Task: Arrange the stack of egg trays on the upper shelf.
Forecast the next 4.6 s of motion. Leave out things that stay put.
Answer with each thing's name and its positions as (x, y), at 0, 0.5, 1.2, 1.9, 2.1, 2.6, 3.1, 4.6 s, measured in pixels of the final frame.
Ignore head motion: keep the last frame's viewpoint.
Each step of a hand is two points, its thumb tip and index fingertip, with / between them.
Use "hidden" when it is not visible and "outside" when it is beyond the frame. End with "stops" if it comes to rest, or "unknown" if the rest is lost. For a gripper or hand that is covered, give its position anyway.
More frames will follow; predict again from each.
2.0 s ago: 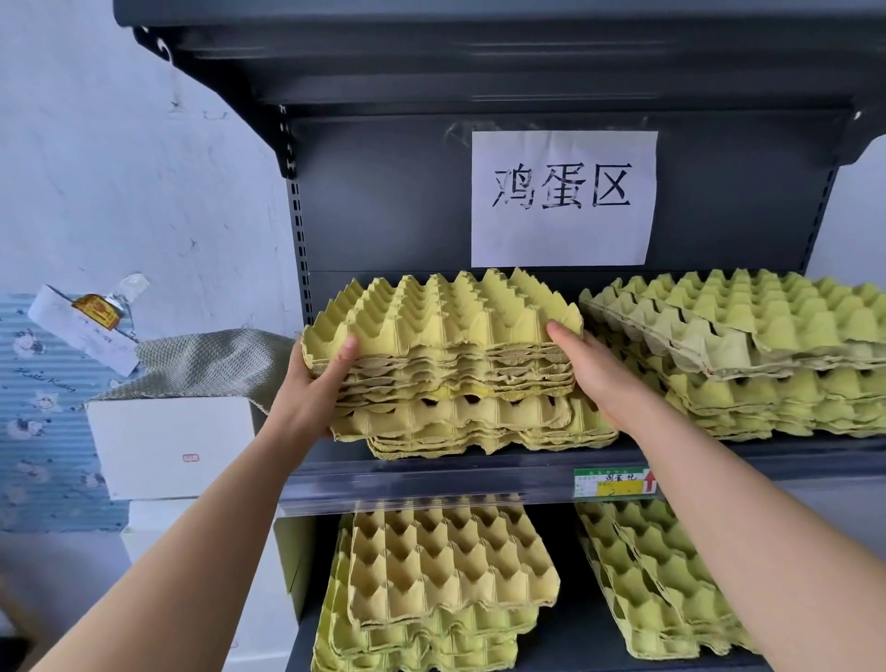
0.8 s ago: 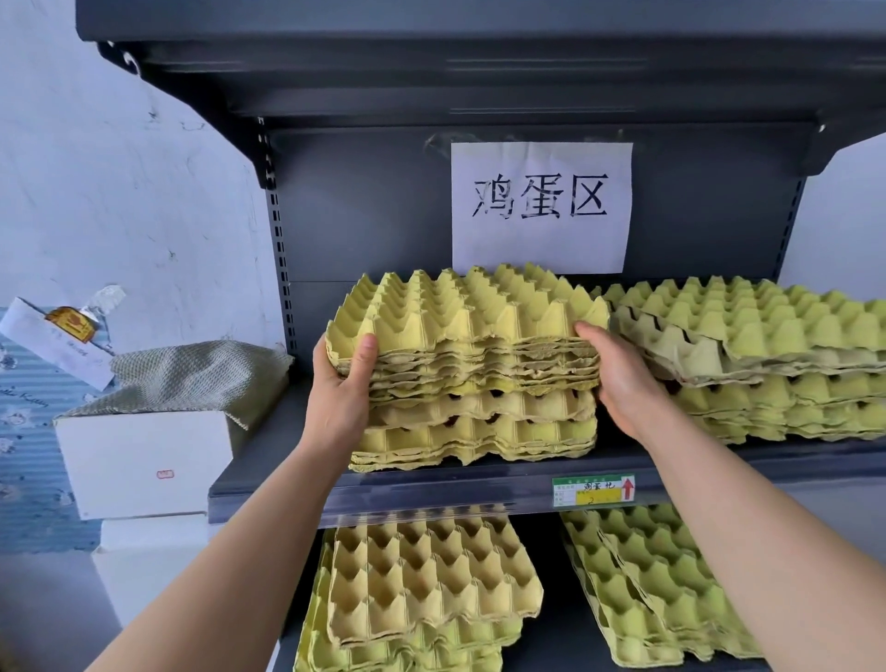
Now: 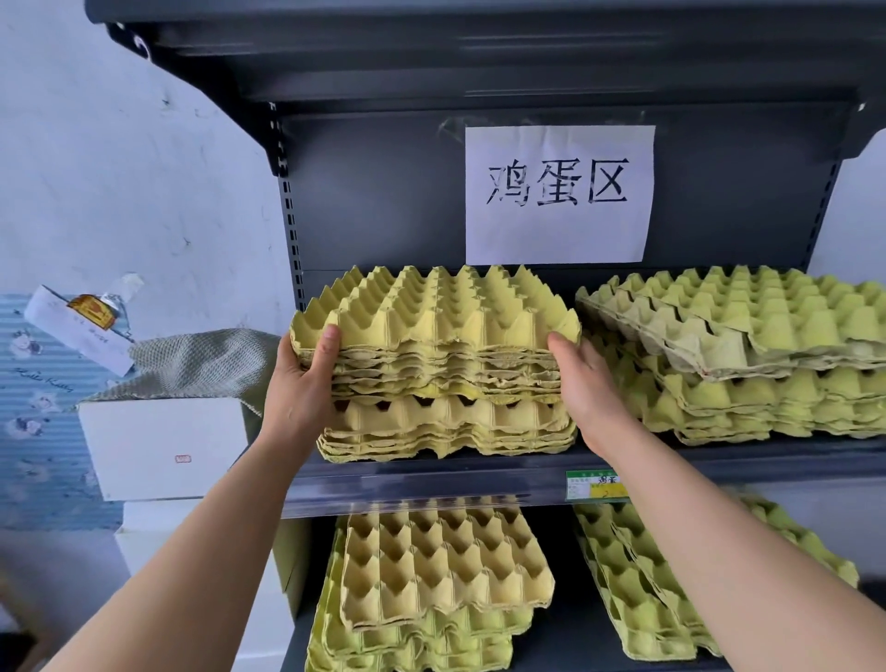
tall stack of yellow egg trays: (438, 338) (443, 343) (444, 347) (435, 349) (439, 344) (440, 343) (450, 310) (443, 330)
left hand: (333, 326)/(322, 326) (343, 333)/(329, 334) (343, 342)/(327, 344) (337, 331)/(297, 313) (349, 325)/(323, 316) (343, 309)/(317, 312) (313, 266)/(334, 293) (392, 324)/(401, 334)
right hand: (555, 330)/(549, 326) (563, 329)/(558, 318) (561, 333)/(573, 328) (553, 313)/(566, 310) (554, 313)/(559, 301) (545, 314)/(562, 306) (569, 289)/(569, 281) (473, 323)/(567, 319)

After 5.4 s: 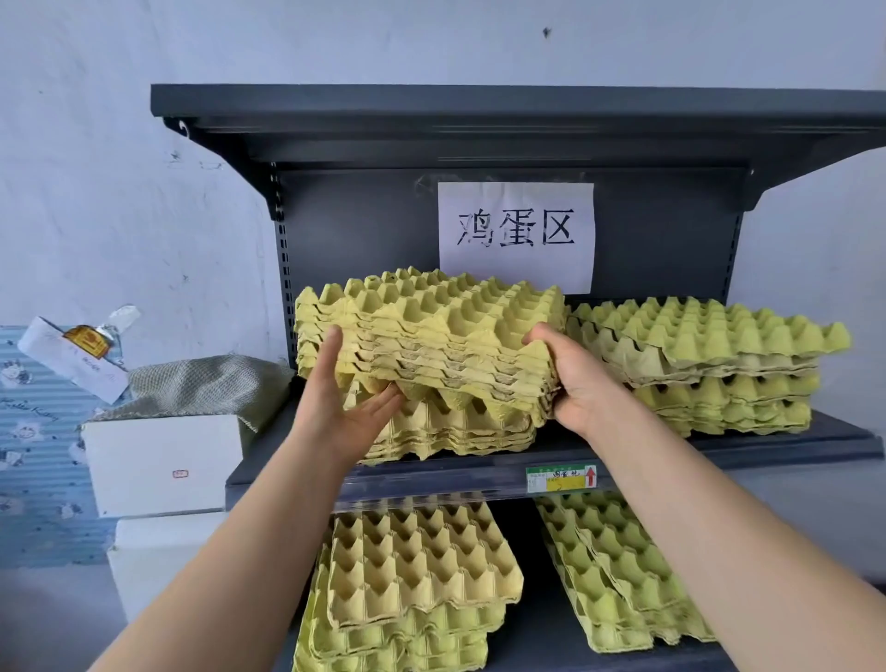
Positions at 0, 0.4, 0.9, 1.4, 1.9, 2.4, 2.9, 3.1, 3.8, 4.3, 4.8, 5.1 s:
tall stack of yellow egg trays: (432, 339) (428, 326) (424, 344) (420, 340) (430, 338) (435, 342) (459, 332) (453, 335) (414, 331) (417, 351) (416, 360) (415, 364)
left hand: (354, 329)/(352, 372) (326, 304)/(324, 352) (320, 335)/(317, 370) (313, 336)/(320, 364) (330, 305)/(359, 349) (345, 329)/(358, 352) (448, 340)/(438, 369) (390, 331)/(404, 377) (339, 317)/(311, 340) (351, 347)/(316, 365) (346, 357)/(317, 375) (345, 353)/(308, 376)
right hand: (507, 346)/(512, 349) (513, 328)/(501, 328) (499, 339)/(489, 345) (495, 333)/(484, 340) (511, 305)/(500, 320) (551, 272)/(550, 313) (474, 325)/(493, 352) (509, 339)/(496, 351) (505, 283)/(480, 313) (497, 314)/(483, 331) (500, 329)/(485, 342) (500, 331)/(493, 347)

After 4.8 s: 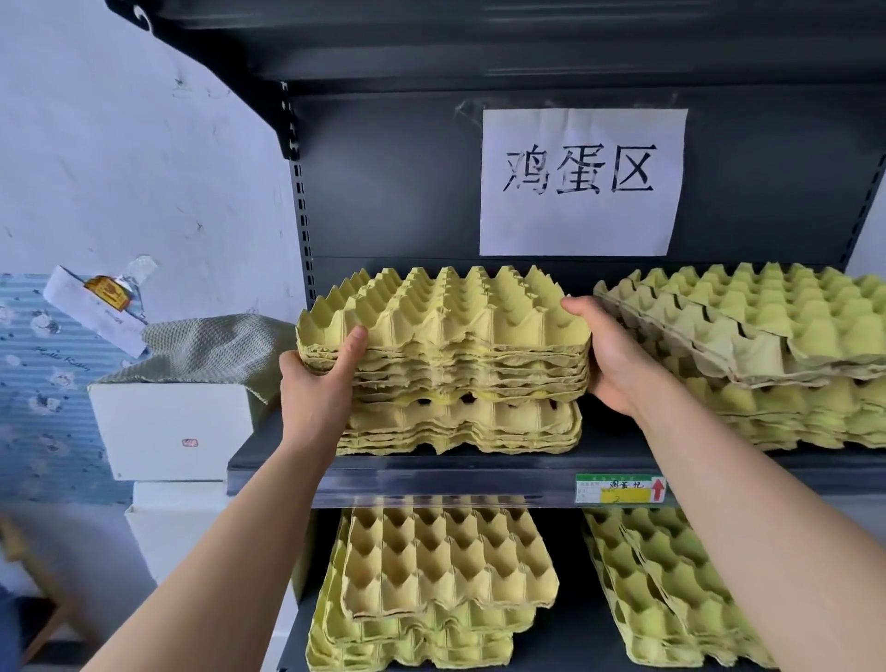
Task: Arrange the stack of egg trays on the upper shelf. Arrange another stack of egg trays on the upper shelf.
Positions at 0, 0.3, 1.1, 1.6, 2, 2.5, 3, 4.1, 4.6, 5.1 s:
tall stack of yellow egg trays: (446, 335) (444, 337) (438, 339) (445, 341) (444, 343) (444, 346) (447, 343) (442, 348) (451, 347) (406, 348)
stack of green and beige egg trays: (759, 349) (759, 349) (759, 349) (759, 349) (759, 349) (759, 349) (759, 349) (759, 349) (759, 349) (843, 358)
left hand: (360, 330)/(327, 349) (359, 325)/(318, 348) (347, 321)/(311, 354) (365, 342)/(320, 354) (367, 340)/(308, 316) (377, 336)/(330, 320) (362, 303)/(325, 290) (396, 435)/(355, 317) (437, 363)/(397, 299) (800, 341)/(742, 299)
right hand: (555, 300)/(532, 315) (556, 304)/(542, 321) (562, 421)/(557, 368) (587, 350)/(576, 308) (557, 330)/(548, 326) (547, 313)/(543, 301) (535, 292)/(538, 287) (487, 344)/(506, 316) (533, 338)/(548, 299) outside

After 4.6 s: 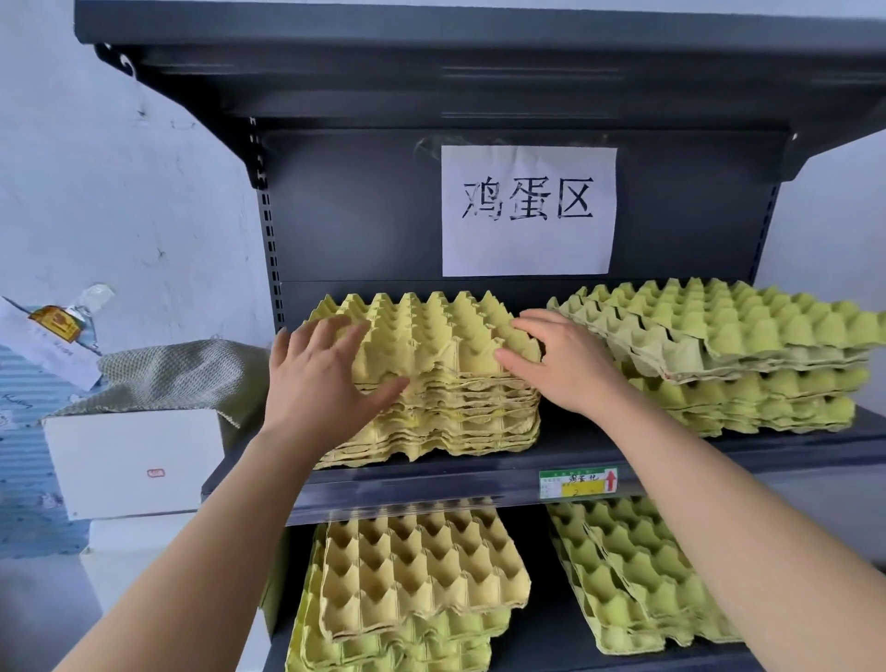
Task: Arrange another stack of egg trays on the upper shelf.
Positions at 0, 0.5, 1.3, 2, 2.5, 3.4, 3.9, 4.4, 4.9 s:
tall stack of yellow egg trays: (419, 363) (379, 365) stops
stack of green and beige egg trays: (720, 352) (740, 355) (776, 345) (757, 347) (745, 358) (746, 368) (759, 339) (710, 365) (713, 365)
left hand: (410, 376)/(370, 319) (711, 342)/(666, 309) (728, 312)/(701, 289) (679, 332)/(662, 302) (695, 384)/(639, 328) (699, 416)/(651, 340) (680, 370)/(646, 302) (636, 411)/(598, 347) (658, 415)/(613, 337)
right hand: (496, 349)/(507, 314) (778, 323)/(778, 295) (844, 295)/(841, 273) (807, 314)/(806, 288) (813, 362)/(807, 320) (825, 378)/(824, 340) (831, 338)/(838, 305) (785, 378)/(789, 346) (790, 418)/(796, 346)

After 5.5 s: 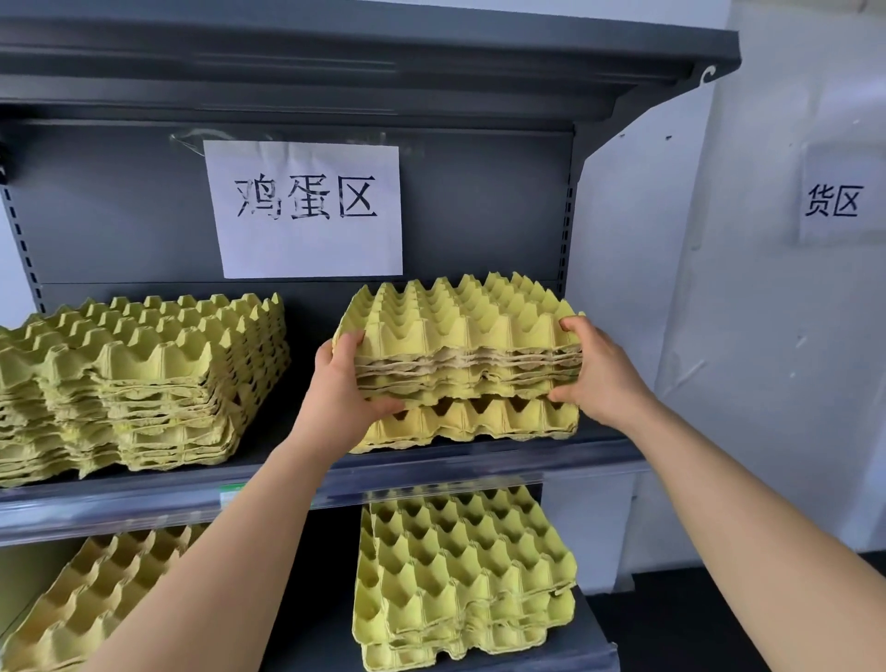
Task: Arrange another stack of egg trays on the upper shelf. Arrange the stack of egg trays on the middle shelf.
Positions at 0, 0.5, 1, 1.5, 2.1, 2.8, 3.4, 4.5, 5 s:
stack of green and beige egg trays: (460, 346) (451, 368) (449, 369) (451, 370) (451, 366) (470, 363) stops
egg tray stack with tan top: (97, 593) (97, 593) (97, 593) (97, 593) (97, 593) (97, 593) (120, 599) (143, 596) (134, 592)
left hand: (404, 400)/(365, 327) (404, 417)/(363, 352) (396, 361)/(362, 333) (384, 341)/(352, 320) (384, 375)/(347, 344) (253, 607)/(249, 590) (80, 657)/(89, 605) outside/(64, 625) outside/(34, 629)
right hand: (547, 395)/(557, 321) (531, 406)/(553, 344) (537, 337)/(551, 322) (518, 326)/(545, 302) (517, 378)/(555, 339) (343, 565)/(348, 517) (208, 633)/(247, 576) (213, 636)/(239, 610) (189, 628)/(213, 602)

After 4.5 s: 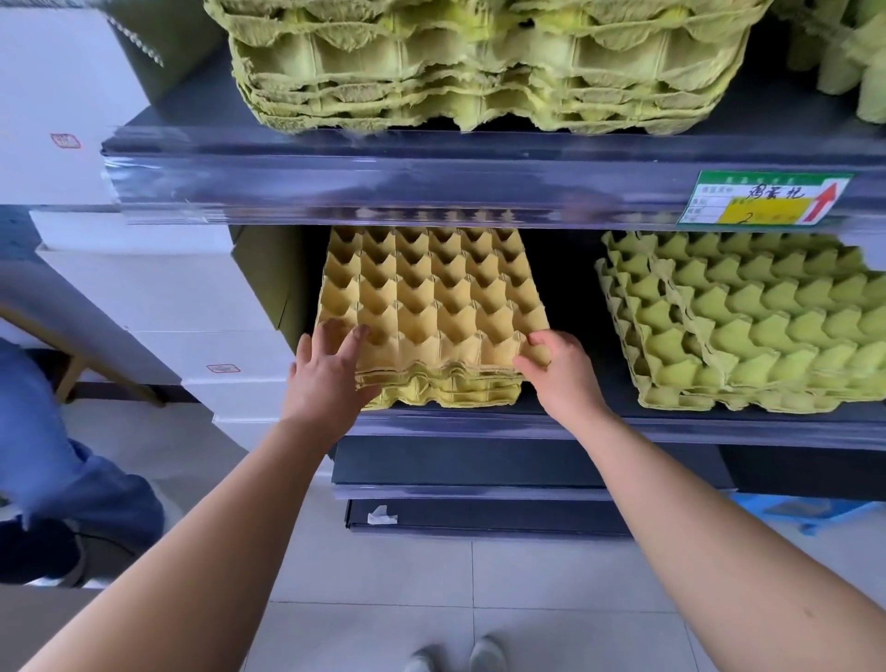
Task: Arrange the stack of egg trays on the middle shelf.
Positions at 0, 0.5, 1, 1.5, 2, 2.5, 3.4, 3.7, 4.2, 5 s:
egg tray stack with tan top: (429, 310) (416, 305) (414, 315) (435, 317) (430, 318) (406, 320) stops
stack of green egg trays: (755, 319) (755, 319) (755, 319) (755, 319) (755, 319) (751, 317) (715, 299) (699, 309) (701, 311) (691, 316)
left hand: (379, 382)/(360, 325) (346, 384)/(339, 325) (353, 398)/(325, 320) (372, 392)/(322, 317) (390, 382)/(342, 307) (686, 378)/(662, 325) (723, 360)/(706, 327) (697, 381)/(677, 353) (715, 387)/(685, 356) (697, 399)/(663, 366)
right hand: (515, 358)/(527, 337) (503, 348)/(513, 327) (489, 368)/(503, 340) (504, 370)/(542, 337) (535, 372)/(555, 340) (816, 383)/(831, 347) (863, 362)/(876, 333) (831, 379)/(842, 344) (846, 382)/(869, 352) (842, 385)/(857, 353)

